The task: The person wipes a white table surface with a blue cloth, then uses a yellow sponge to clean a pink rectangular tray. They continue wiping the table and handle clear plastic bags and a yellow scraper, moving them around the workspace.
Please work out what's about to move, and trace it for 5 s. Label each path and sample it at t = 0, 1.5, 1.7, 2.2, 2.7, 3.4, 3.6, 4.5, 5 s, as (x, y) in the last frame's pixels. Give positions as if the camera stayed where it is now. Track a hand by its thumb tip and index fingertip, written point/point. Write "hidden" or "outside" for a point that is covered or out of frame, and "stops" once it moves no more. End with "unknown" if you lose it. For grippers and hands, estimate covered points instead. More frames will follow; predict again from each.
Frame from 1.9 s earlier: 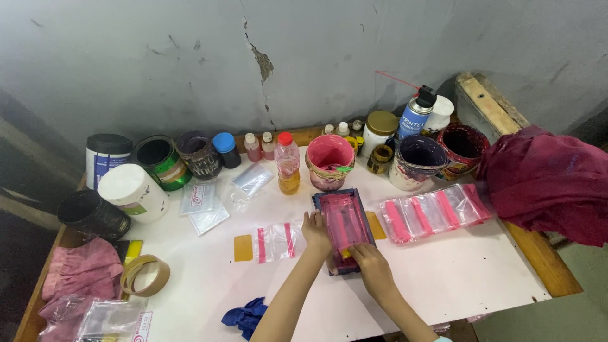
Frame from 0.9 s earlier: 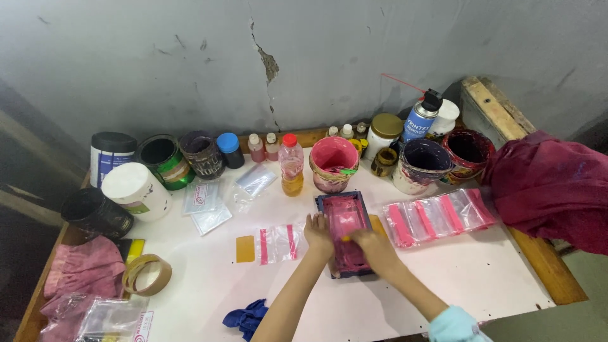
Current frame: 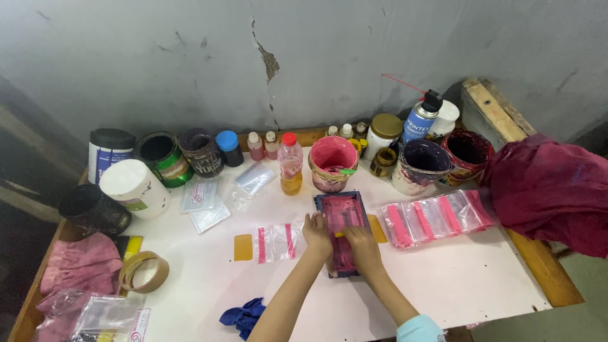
yellow scraper: (343, 234) (340, 203) (339, 207) (343, 238) (345, 241) (344, 240) (348, 248) (349, 246) (339, 212)
left hand: (331, 234)/(327, 217) (330, 237)/(327, 219) (327, 239)/(327, 218) (333, 267)/(327, 219) (338, 260)/(334, 246) (354, 272)/(337, 251) (356, 272)/(339, 256) stops
right hand: (350, 236)/(341, 232) (349, 213)/(338, 203) (349, 210)/(336, 205) (353, 250)/(342, 236) (351, 249)/(344, 242) (352, 246)/(343, 238) (353, 258)/(346, 243) (357, 255)/(347, 246) (353, 218)/(335, 210)

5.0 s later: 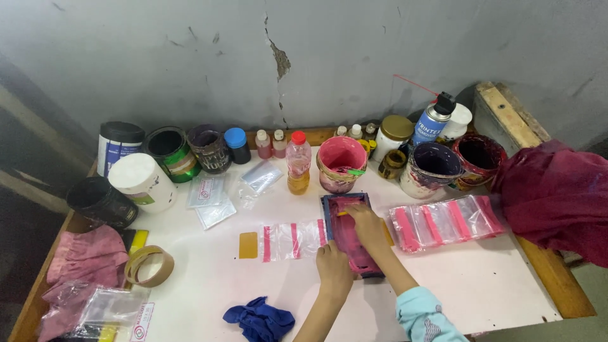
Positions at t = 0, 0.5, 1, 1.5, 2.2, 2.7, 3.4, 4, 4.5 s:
yellow scraper: (345, 213) (351, 244) (348, 218) (350, 218) (345, 216) (349, 242) (350, 219) (346, 207) (347, 219)
left hand: (359, 274)/(340, 259) (346, 264)/(339, 259) (354, 271)/(340, 258) (353, 271)/(341, 261) (357, 275)/(338, 258) (344, 264)/(339, 257) (345, 265)/(340, 257) (358, 275)/(339, 257) (357, 274)/(339, 258)
right hand: (359, 220)/(341, 211) (358, 256)/(351, 245) (361, 228)/(341, 215) (361, 221)/(344, 217) (352, 224)/(341, 213) (355, 252)/(349, 241) (362, 222)/(347, 217) (360, 215)/(343, 206) (359, 228)/(345, 213)

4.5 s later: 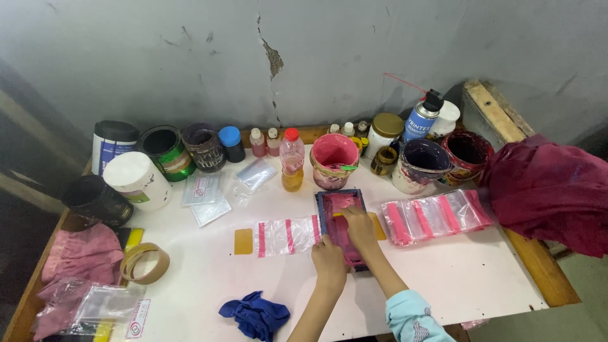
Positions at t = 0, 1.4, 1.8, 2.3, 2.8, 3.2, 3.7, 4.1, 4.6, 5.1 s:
yellow scraper: (341, 214) (347, 238) (343, 201) (351, 231) (348, 221) (343, 233) (340, 206) (343, 232) (349, 225) (347, 227)
right hand: (353, 222)/(339, 208) (355, 246)/(347, 240) (358, 207)/(342, 199) (357, 241)/(349, 231) (355, 225)/(346, 215) (353, 242)/(342, 233) (354, 214)/(338, 203) (349, 241)/(343, 231) (363, 232)/(346, 222) (359, 230)/(344, 229)

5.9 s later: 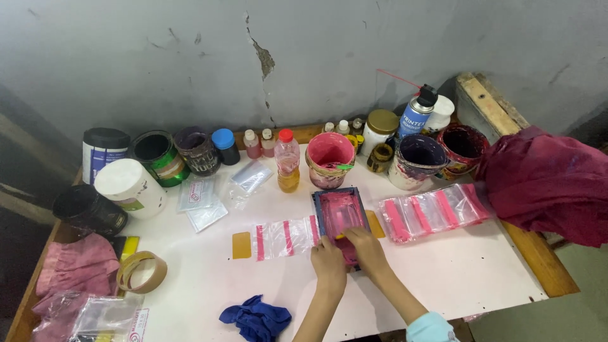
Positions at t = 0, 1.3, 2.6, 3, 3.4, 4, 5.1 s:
yellow scraper: (343, 236) (336, 201) (343, 218) (337, 218) (339, 213) (342, 230) (353, 260)
left hand: (348, 265)/(330, 247) (354, 270)/(331, 252) (352, 265)/(330, 248) (351, 263)/(331, 250) (352, 265)/(332, 249) (351, 264)/(331, 250) (343, 286)/(311, 241)
right hand: (349, 245)/(342, 234) (350, 210)/(333, 198) (353, 223)/(338, 214) (356, 224)/(333, 214) (344, 216)/(334, 216) (345, 238)/(340, 231) (365, 272)/(352, 258)

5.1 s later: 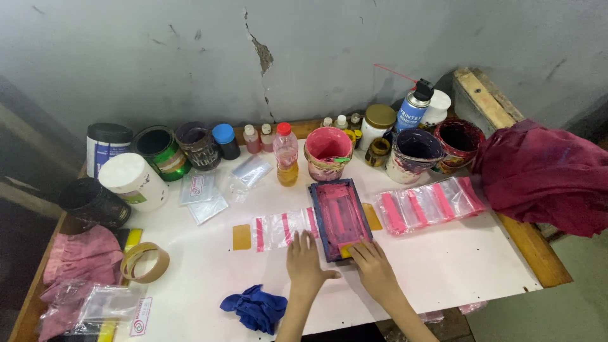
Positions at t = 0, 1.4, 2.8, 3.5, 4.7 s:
pink screen-printing tray with dark blue frame: (340, 219) (341, 218) (344, 216) (352, 215) (163, 263)
blue cloth: (256, 309) (256, 309) (256, 309) (256, 309) outside
left hand: (340, 276)/(309, 233) (329, 268)/(303, 234) (328, 267)/(303, 233) (321, 282)/(293, 242) (170, 341)/(149, 333)
right hand: (362, 262)/(349, 249) (335, 257)/(335, 252) (343, 256)/(341, 247) (345, 252)/(347, 243) (142, 313)/(154, 302)

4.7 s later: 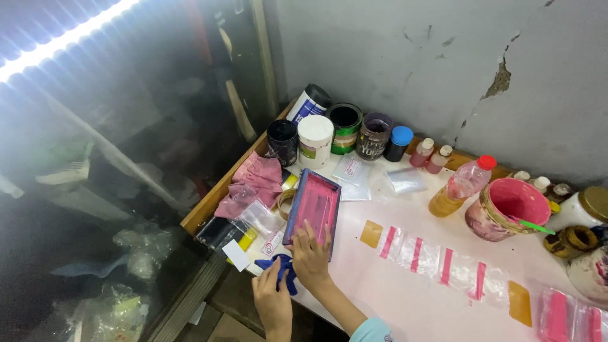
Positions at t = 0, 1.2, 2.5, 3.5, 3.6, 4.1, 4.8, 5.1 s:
blue cloth: (280, 272) (479, 339) (484, 317) (507, 332) (487, 323) (519, 299) (504, 295) (503, 303)
left hand: (286, 275)/(276, 258) (465, 331)/(469, 325) (432, 332)/(441, 308) (391, 290)/(389, 281) (397, 288)/(395, 279) (464, 265)/(487, 269) (474, 262)/(483, 274) (476, 262)/(484, 273)
right hand: (286, 241)/(295, 239) (479, 330)/(477, 325) (467, 319)/(470, 303) (488, 332)/(491, 316) (476, 329)/(474, 313) (508, 300)/(501, 290) (490, 302)/(486, 295) (488, 311)/(484, 302)

